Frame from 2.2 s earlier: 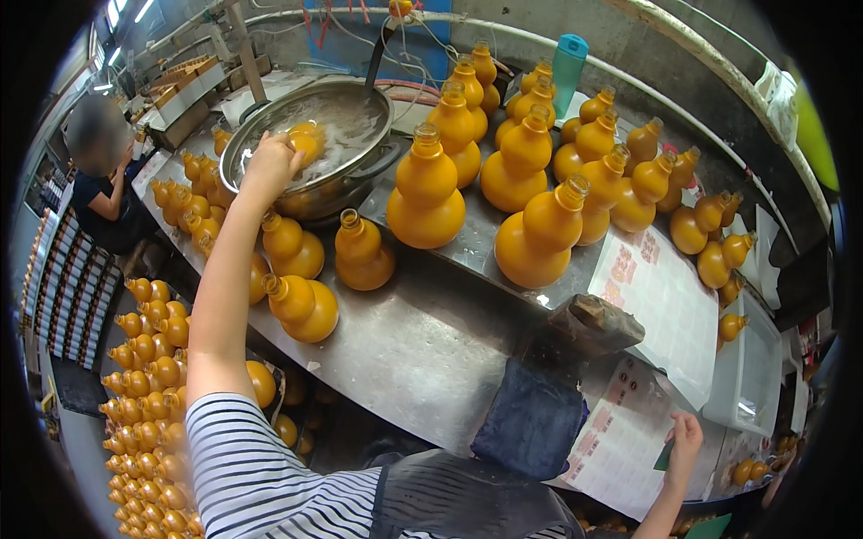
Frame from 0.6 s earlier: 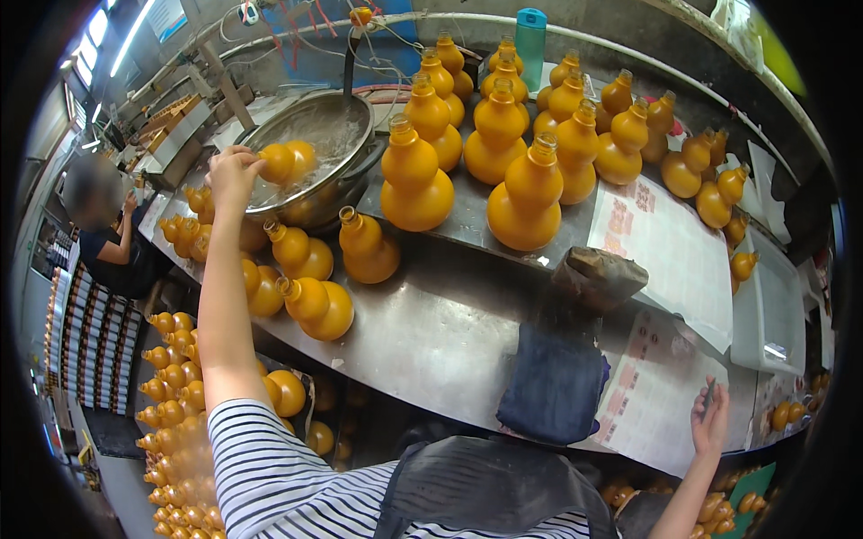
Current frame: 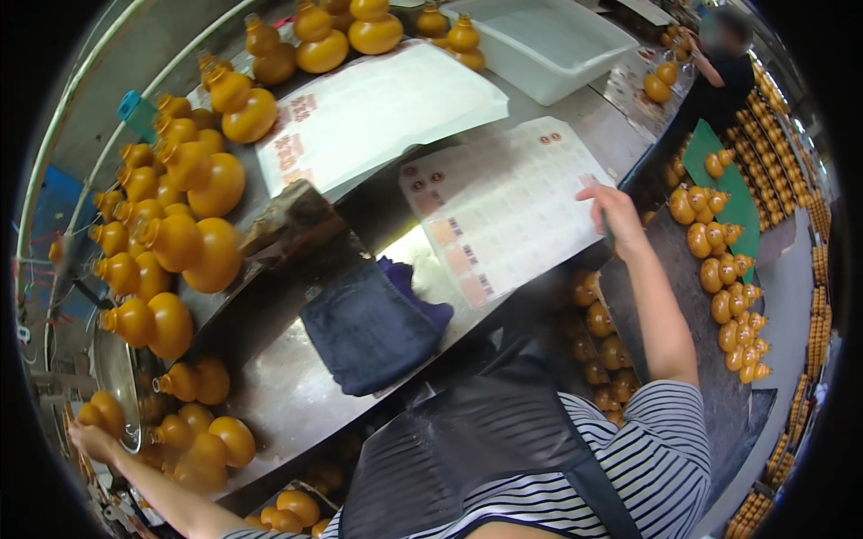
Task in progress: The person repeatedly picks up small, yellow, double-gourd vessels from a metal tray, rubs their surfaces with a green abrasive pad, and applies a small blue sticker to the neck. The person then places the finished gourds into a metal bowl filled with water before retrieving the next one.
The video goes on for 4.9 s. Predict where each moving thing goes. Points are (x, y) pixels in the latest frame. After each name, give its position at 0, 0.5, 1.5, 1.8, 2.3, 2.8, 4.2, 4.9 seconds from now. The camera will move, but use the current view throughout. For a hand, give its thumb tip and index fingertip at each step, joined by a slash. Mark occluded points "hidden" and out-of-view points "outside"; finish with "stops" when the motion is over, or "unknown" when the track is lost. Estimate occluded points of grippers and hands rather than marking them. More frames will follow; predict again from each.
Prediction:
yellow double-gourd bottle: (102, 416) (108, 404) (321, 291) (333, 290) (325, 293) (322, 292) (320, 296) (307, 304)
green scraper pad: (607, 229) (504, 247) (556, 265) (575, 271) hidden hidden (340, 282) (383, 358)
barcode and text decal: (429, 201) (429, 201) (548, 267) (518, 245) (312, 340) (319, 331) (308, 328) (300, 335)
left hand: (73, 417)/(72, 418) (63, 452)/(55, 428) (332, 331)/(293, 287) (361, 349)/(335, 289) (382, 357)/(301, 302) (363, 338)/(333, 305) (391, 333)/(273, 289) (296, 367)/(310, 296)
right hand: (594, 186)/(581, 198) (466, 222)/(448, 207) (561, 264)/(561, 262) (535, 236)/(531, 244) (383, 337)/(355, 322) (375, 334)/(339, 300) (344, 290)/(306, 263) (398, 373)/(392, 379)

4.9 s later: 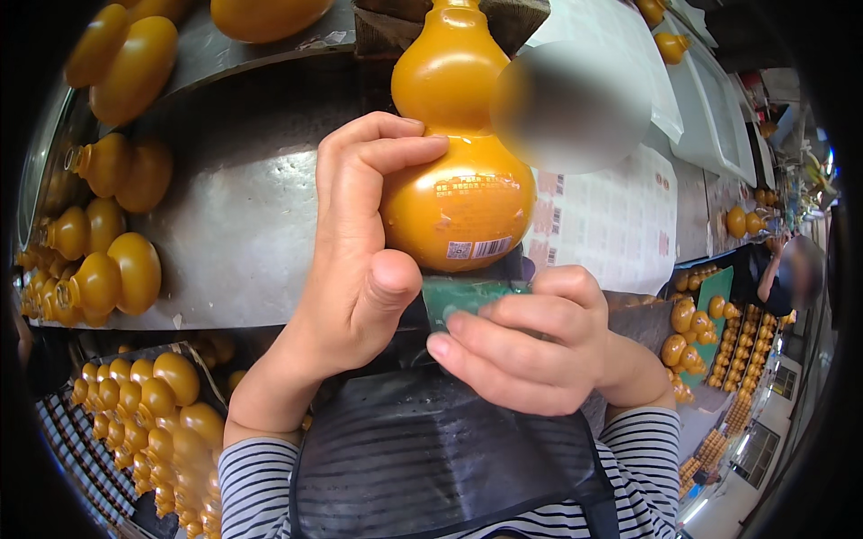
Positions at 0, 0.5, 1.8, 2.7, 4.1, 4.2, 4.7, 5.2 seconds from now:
yellow double-gourd bottle: (457, 151) (453, 147) (447, 146) (458, 142) (453, 144) (447, 142) (415, 146) (407, 161)
green scraper pad: (472, 302) (558, 235) (476, 171) (466, 300) (419, 284) (455, 292) (611, 242) (537, 17)
left hand: (396, 279)/(422, 136) (489, 285)/(409, 147) (487, 275)/(390, 114) (384, 244)/(402, 134) (349, 170)/(365, 134) (335, 189)/(358, 148) (385, 264)/(353, 173) (393, 273)/(444, 211)
right hand: (481, 334)/(477, 343) (539, 239)/(569, 171) (483, 202)/(423, 118) (472, 316)/(472, 321) (411, 302)/(404, 309) (438, 319)/(413, 334) (629, 205)/(608, 214) outside

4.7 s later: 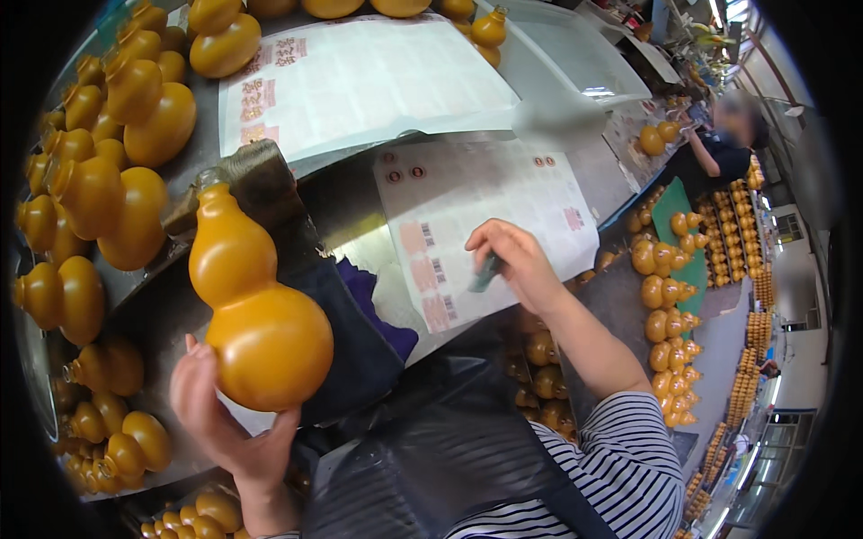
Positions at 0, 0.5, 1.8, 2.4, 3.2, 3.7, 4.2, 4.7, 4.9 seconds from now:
yellow double-gourd bottle: (255, 310) (275, 305) (265, 302) (270, 305) (272, 309) (273, 304) (265, 320) (265, 306) (274, 295)
green scraper pad: (485, 272) (348, 96) hidden hidden (391, 350) (345, 364) (308, 382) (379, 299) (388, 344)
Chinese character decal: (287, 51) (287, 51) (340, 300) (323, 282) (309, 264) (312, 255) (338, 256) (342, 287) (348, 307)
left hand: (284, 389)/(213, 360) (309, 385)/(301, 340) (322, 383)/(247, 330) (300, 366)/(272, 314) (286, 367)/(265, 322) (300, 364)/(269, 319) (254, 396)/(271, 314) (265, 348)/(212, 268) (264, 325)/(209, 251)
right hand: (486, 231)/(473, 248) (319, 61)/(310, 51) (362, 373)/(331, 370) (331, 348)/(305, 297) (374, 296)/(347, 228) (334, 365)/(344, 339) (329, 410)/(309, 410) (368, 300)/(361, 256) (313, 306)/(315, 254)

